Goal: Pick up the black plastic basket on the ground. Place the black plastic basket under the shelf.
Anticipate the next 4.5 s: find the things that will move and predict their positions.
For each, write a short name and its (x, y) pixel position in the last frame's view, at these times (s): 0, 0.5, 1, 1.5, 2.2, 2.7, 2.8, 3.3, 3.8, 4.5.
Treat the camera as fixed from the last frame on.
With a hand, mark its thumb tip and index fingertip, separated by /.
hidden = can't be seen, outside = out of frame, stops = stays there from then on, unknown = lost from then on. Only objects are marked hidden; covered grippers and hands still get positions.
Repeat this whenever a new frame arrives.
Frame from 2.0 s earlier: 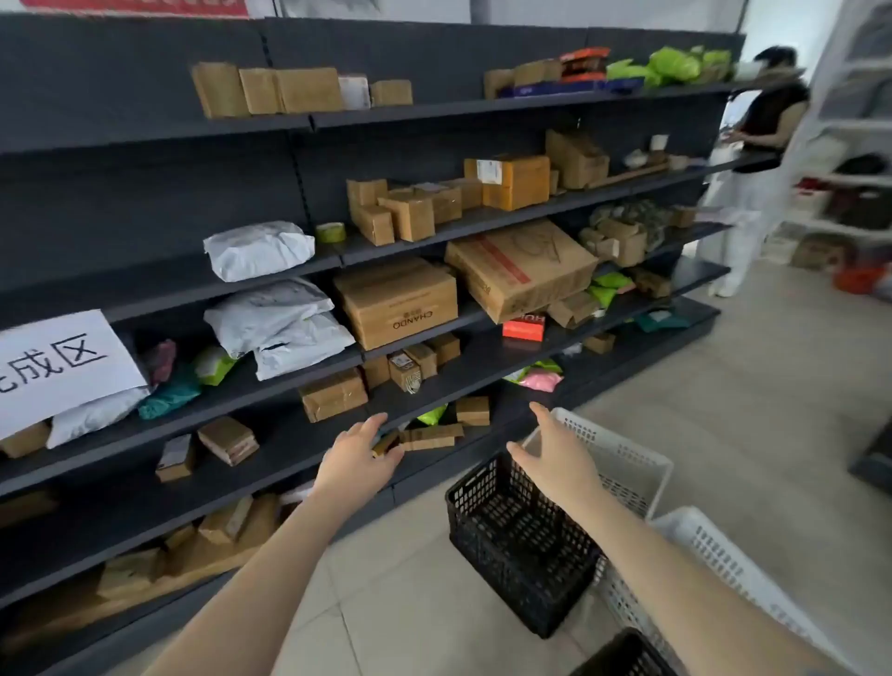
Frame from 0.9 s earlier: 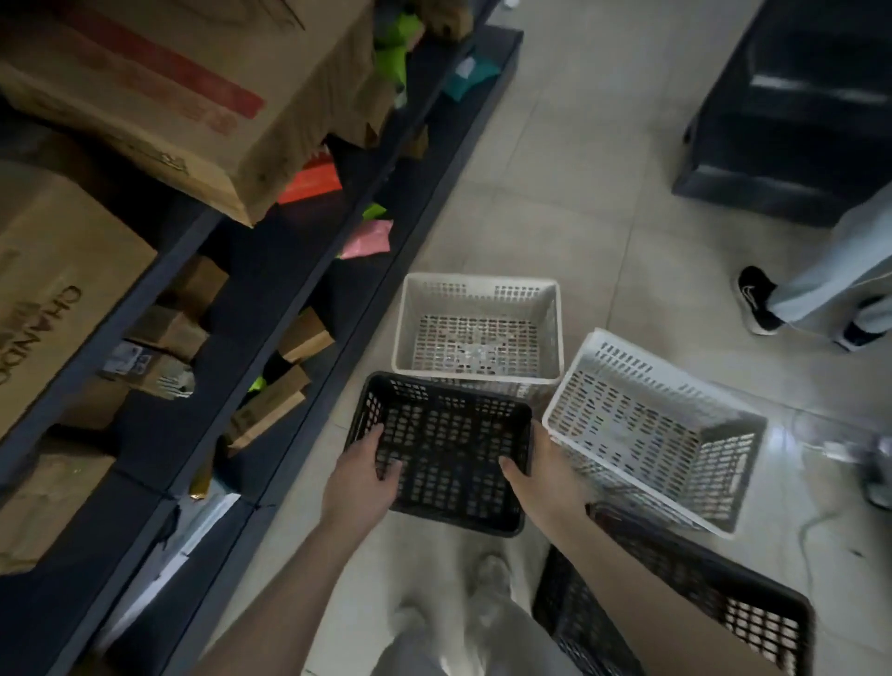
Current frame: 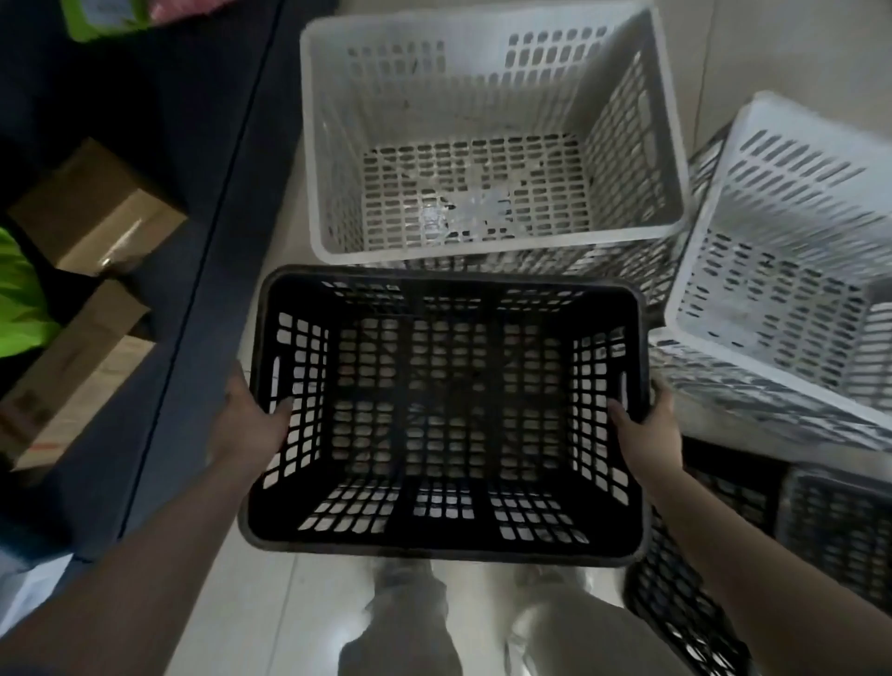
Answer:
black plastic basket: (449, 414) (436, 435) hidden hidden hidden hidden hidden hidden outside outside
left hand: (286, 398)/(232, 366) (207, 430)/(198, 412) unknown
right hand: (613, 401)/(648, 383) (660, 423)/(665, 404) unknown

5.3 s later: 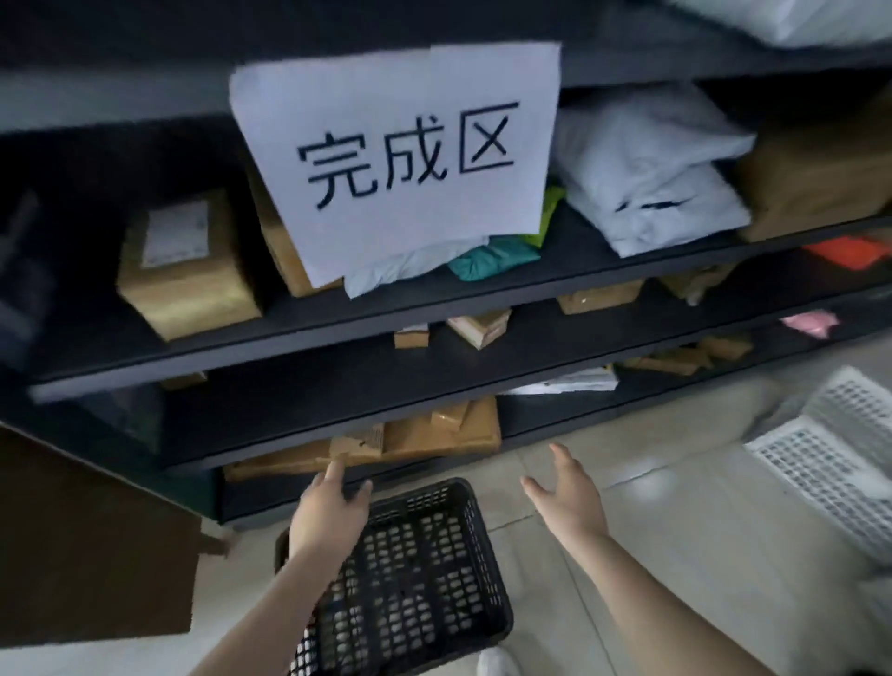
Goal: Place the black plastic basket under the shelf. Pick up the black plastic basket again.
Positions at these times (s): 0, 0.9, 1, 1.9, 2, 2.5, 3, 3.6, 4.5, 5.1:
left hand: (367, 481)/(343, 454) outside outside outside outside outside outside outside unknown

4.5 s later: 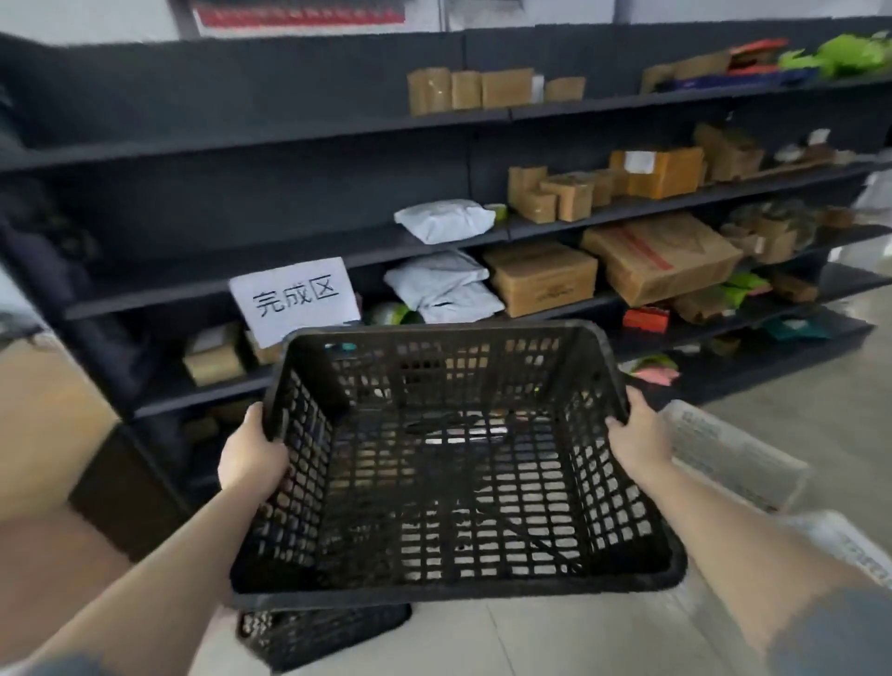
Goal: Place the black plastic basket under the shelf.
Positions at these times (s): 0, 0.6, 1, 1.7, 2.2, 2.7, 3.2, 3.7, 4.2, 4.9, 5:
black plastic basket: (453, 467) (254, 481) (297, 474) (314, 512) (314, 518) (315, 524) (313, 522) (314, 519) (309, 507) (351, 454) (351, 454)
left hand: (278, 429)/(266, 409) (77, 480)/(66, 482) (169, 483)/(165, 476) (229, 508)/(225, 505) (225, 530)/(222, 518) (224, 540)/(220, 528) (223, 539)/(219, 526) (225, 538)/(222, 527) (234, 519)/(220, 508) (384, 393)/(385, 376) (418, 383)/(421, 364)
right hand: (612, 420)/(617, 392) (366, 403)/(374, 381) (378, 414)/(387, 399) (385, 470)/(392, 459) (383, 476)/(389, 465) (384, 481)/(391, 470) (384, 483)/(392, 471) (386, 481)/(394, 471) (373, 474)/(391, 454) (440, 424)/(465, 400) (476, 429)/(506, 408)

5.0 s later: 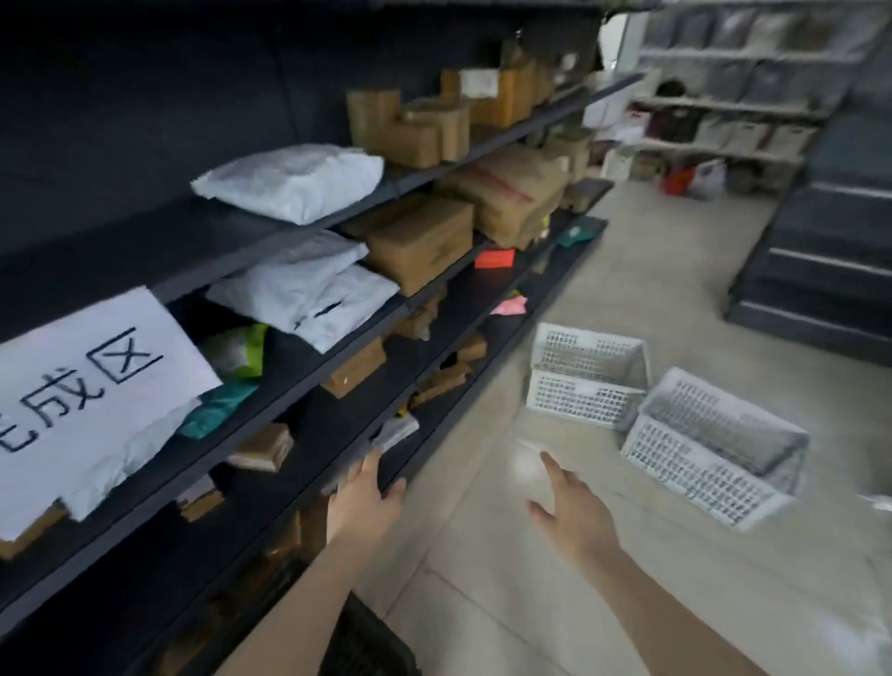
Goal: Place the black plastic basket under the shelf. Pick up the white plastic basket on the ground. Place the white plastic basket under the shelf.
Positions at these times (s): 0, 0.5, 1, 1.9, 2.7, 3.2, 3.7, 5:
white plastic basket: (588, 375) (588, 375) (588, 375) (588, 375) (578, 364) (580, 326) (617, 249) (598, 400)
left hand: (402, 477)/(377, 442) (580, 356)/(561, 330) (587, 286)/(569, 276) (568, 295)/(555, 289) (524, 357)/(518, 352) (527, 311)/(523, 306) (550, 233)/(545, 228) (551, 583)/(487, 565)
right hand: (528, 497)/(544, 446) (708, 386)/(728, 350) (682, 309)/(701, 291) (646, 308)/(661, 304) (633, 372)/(636, 370) (641, 335)/(643, 333) (697, 250)/(698, 248) (598, 308)/(577, 300)

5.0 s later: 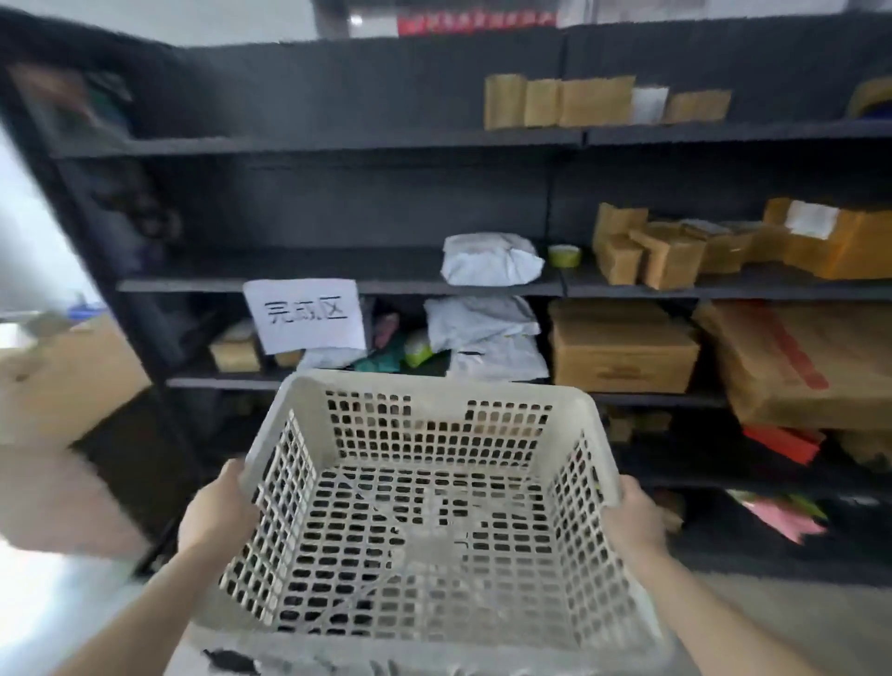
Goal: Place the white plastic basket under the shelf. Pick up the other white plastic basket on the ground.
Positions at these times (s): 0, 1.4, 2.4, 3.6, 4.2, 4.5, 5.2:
white plastic basket: (432, 527) (279, 507) (303, 526) (299, 549) stops
left hand: (235, 505)/(241, 467) (77, 451)/(90, 438) (137, 467)/(150, 452) (255, 403)/(264, 385) (422, 587)/(455, 548) outside outside
right hand: (615, 513)/(609, 488) (337, 450)/(343, 436) (332, 465)/(346, 454) (316, 473)/(357, 455) outside outside outside

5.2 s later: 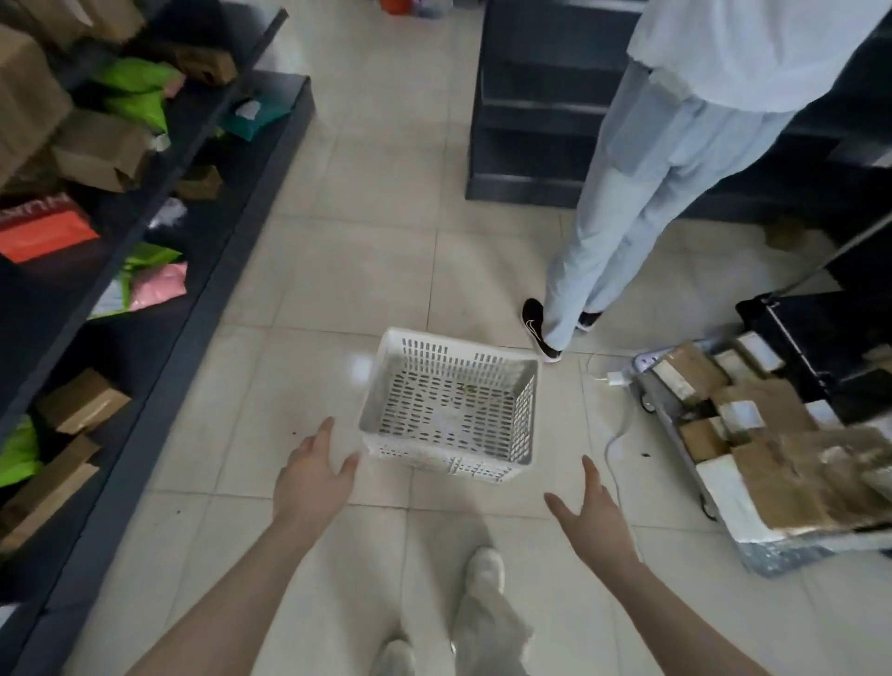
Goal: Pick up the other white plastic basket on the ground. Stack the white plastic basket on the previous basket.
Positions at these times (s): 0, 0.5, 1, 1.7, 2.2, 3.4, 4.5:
white slotted plastic basket: (452, 406) (452, 406) (456, 404) (364, 383) outside hidden hidden
left hand: (353, 455)/(325, 419) (381, 398)/(363, 375) (369, 395)/(362, 386) (215, 409)/(197, 408) outside unknown
right hand: (549, 496)/(588, 457) (511, 420)/(534, 398) (533, 418)/(540, 402) (490, 338)/(492, 315) (282, 238)/(257, 171) unknown

